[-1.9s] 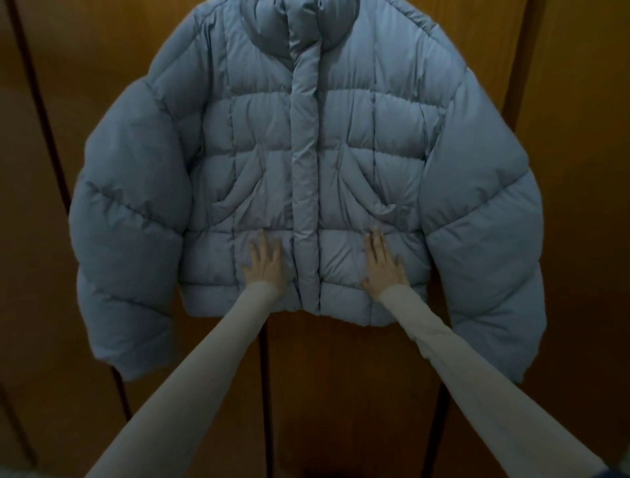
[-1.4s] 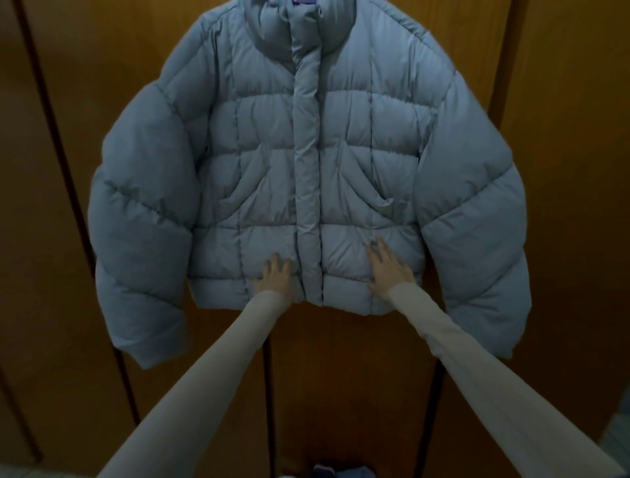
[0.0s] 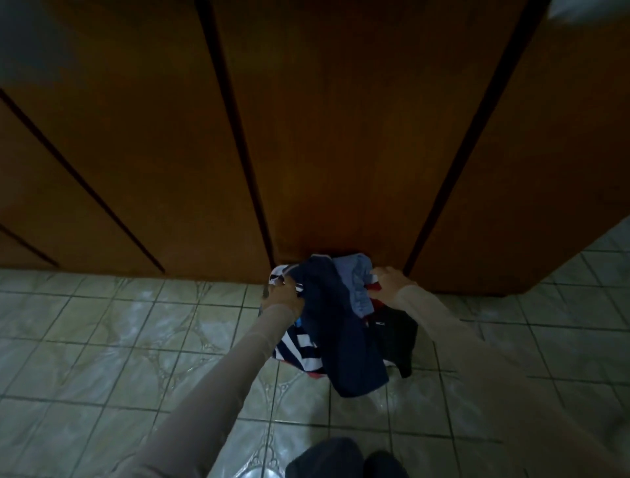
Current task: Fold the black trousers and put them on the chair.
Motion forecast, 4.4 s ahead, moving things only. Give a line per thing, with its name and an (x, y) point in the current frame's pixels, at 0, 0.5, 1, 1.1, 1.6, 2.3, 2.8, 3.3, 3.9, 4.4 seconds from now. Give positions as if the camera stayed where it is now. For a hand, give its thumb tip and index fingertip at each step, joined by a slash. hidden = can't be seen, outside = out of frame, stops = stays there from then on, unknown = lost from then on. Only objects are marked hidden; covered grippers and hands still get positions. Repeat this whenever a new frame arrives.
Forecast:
bundle of mixed clothes: (330, 320) (330, 320) (330, 320) (330, 320) (327, 319) (333, 317) (391, 307) (461, 311) (439, 399) (439, 399)
black trousers: (396, 335) (396, 335) (396, 335) (396, 335) (396, 335) (396, 335) (396, 335) (396, 335) (379, 311) (382, 313)
left hand: (300, 294)/(289, 277) (307, 310)/(290, 290) (309, 303)/(282, 284) (310, 299)/(282, 280) (320, 291)/(283, 277) (332, 282)/(312, 281) (414, 265)/(388, 254) (464, 278)/(442, 263) (375, 294)/(364, 274) (379, 293)/(377, 284)
right hand: (364, 289)/(371, 271) (344, 318)/(358, 294) (351, 317)/(366, 293) (349, 314)/(367, 289) (328, 292)/(354, 265) (345, 283)/(354, 263) (426, 267)/(445, 250) (485, 280)/(511, 265) (396, 308)/(402, 296) (403, 307)/(401, 302)

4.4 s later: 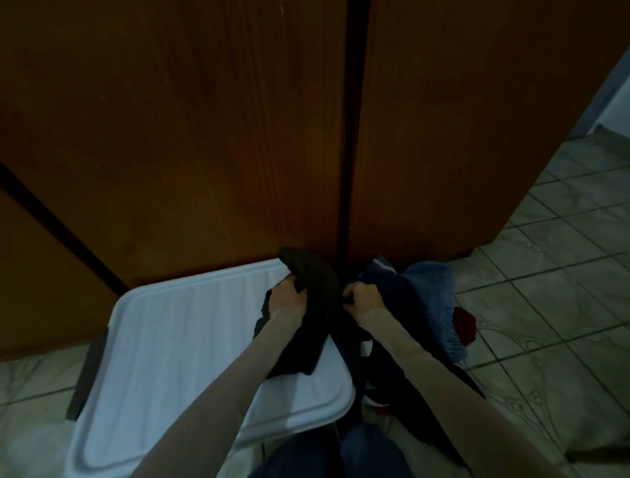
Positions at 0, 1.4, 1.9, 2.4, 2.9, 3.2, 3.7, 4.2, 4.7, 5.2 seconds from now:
black trousers: (315, 320) (418, 358) (413, 361) (420, 363) (393, 346) (419, 317) (374, 310) (332, 245) (282, 272) (206, 343)
left hand: (303, 287)/(299, 274) (391, 313)/(381, 285) (396, 292)/(396, 288) (416, 281)/(434, 279) (381, 266)/(343, 213) (363, 279)/(363, 256) (285, 209)/(283, 195) (180, 79)/(166, 51) (134, 178)/(133, 180) unknown
right hand: (349, 299)/(345, 293) (409, 312)/(435, 296) (421, 307)/(442, 287) (438, 295)/(438, 271) (409, 226)/(410, 222) (527, 176)/(529, 173) (462, 215)/(486, 209) (535, 102)/(560, 67) (342, 118)/(408, 47) (146, 271)/(147, 224)

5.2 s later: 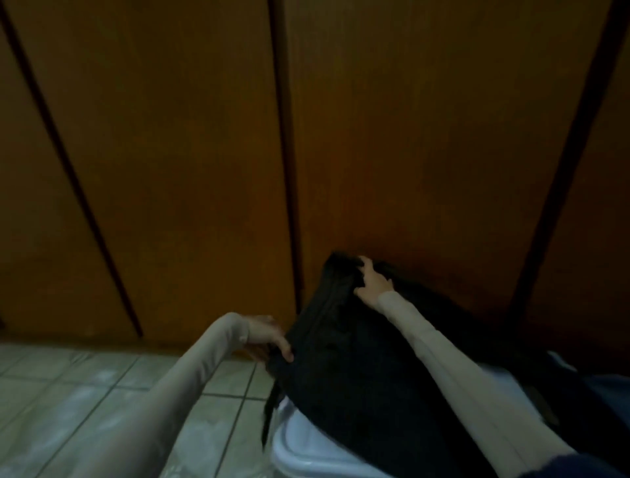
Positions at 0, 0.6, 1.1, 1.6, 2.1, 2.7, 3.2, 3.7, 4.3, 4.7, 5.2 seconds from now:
black trousers: (384, 375) (376, 424) (386, 423) (393, 425) (382, 418) (394, 417) (391, 415) (390, 412) (391, 411) (390, 409) (395, 406)
right hand: (356, 290)/(361, 255) (344, 354)/(337, 336) (496, 382)/(488, 367) (530, 386)/(542, 384) (561, 397)/(554, 384) (606, 427)/(625, 438) (555, 410)/(557, 404) (560, 399)/(548, 405) (549, 402)/(561, 403) (565, 393)/(573, 391) (572, 370)/(579, 354)

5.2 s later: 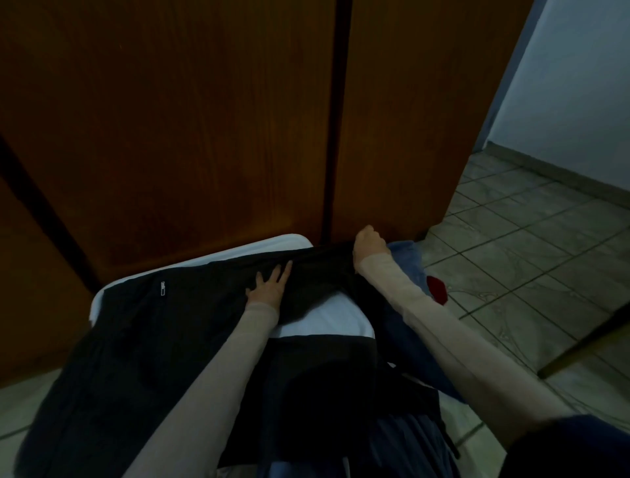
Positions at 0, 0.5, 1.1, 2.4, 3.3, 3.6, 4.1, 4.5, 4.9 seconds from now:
black trousers: (226, 345) (234, 332) (238, 341) (229, 347) (227, 317) (226, 313) (241, 294) (244, 281) (233, 287)
left hand: (275, 310)/(289, 259) (259, 293)/(265, 251) (247, 280)/(235, 253) (228, 417)/(234, 364) (202, 341)/(198, 335) (196, 372)/(199, 324) (158, 279)/(160, 268) (185, 274)/(174, 253) (186, 259)/(179, 242)
right hand: (364, 250)/(368, 236) (338, 220)/(342, 214) (328, 253)/(330, 251) (264, 401)/(264, 366) (274, 338)/(255, 317) (269, 361)/(259, 315) (288, 257)/(286, 255) (263, 231)/(287, 235) (262, 244)/(278, 245)

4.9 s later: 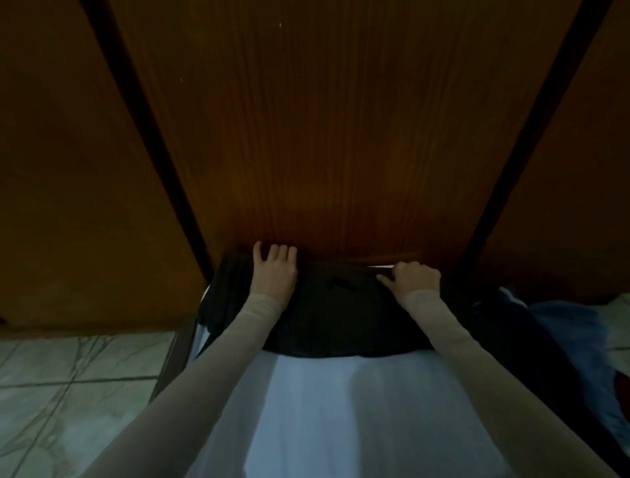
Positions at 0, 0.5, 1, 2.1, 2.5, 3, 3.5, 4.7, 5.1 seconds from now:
black trousers: (335, 310) (343, 319) (331, 351) (321, 375) (329, 368) (337, 377) (371, 362) (355, 404) (357, 397)
left hand: (294, 271)/(291, 250) (345, 322)/(344, 289) (315, 362)/(317, 324) (358, 367)/(392, 323) (370, 361)/(394, 316) (450, 295)/(449, 294) (486, 297)/(494, 281) (491, 384)/(503, 362) (501, 323)/(491, 326)
right hand: (380, 272)/(398, 277) (369, 299)/(358, 276) (348, 343)/(324, 322) (546, 383)/(522, 326) (545, 391)/(540, 365) (533, 353)/(518, 340) (542, 327)/(550, 318) (524, 420)/(541, 373) (598, 348)/(586, 335)

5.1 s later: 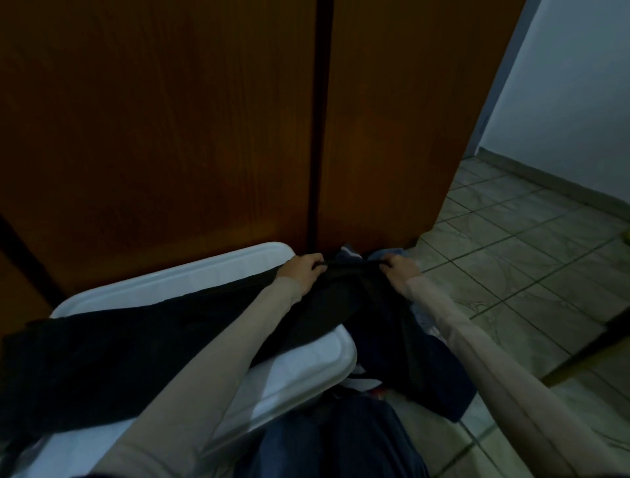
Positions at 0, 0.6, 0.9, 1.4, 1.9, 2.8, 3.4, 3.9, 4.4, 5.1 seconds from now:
black trousers: (212, 335) (211, 317) (202, 319) (200, 329) (200, 329) (171, 345) (161, 360) (174, 351) (170, 352) (139, 360)
left hand: (325, 263)/(323, 267) (310, 251)/(304, 243) (287, 262)/(293, 257) (276, 293)/(282, 270) (216, 328)/(219, 299) (65, 386)/(108, 334) (132, 379)/(129, 347) (284, 332)/(279, 309) (309, 312)/(313, 305) (95, 326)/(142, 326)
right hand: (381, 262)/(378, 258) (344, 263)/(347, 245) (318, 265)/(315, 264) (291, 275)/(303, 250) (272, 292)/(267, 264) (168, 345)/(173, 314) (200, 343)/(203, 309) (319, 299)/(332, 283) (337, 299)/(339, 302) (231, 343)/(197, 343)

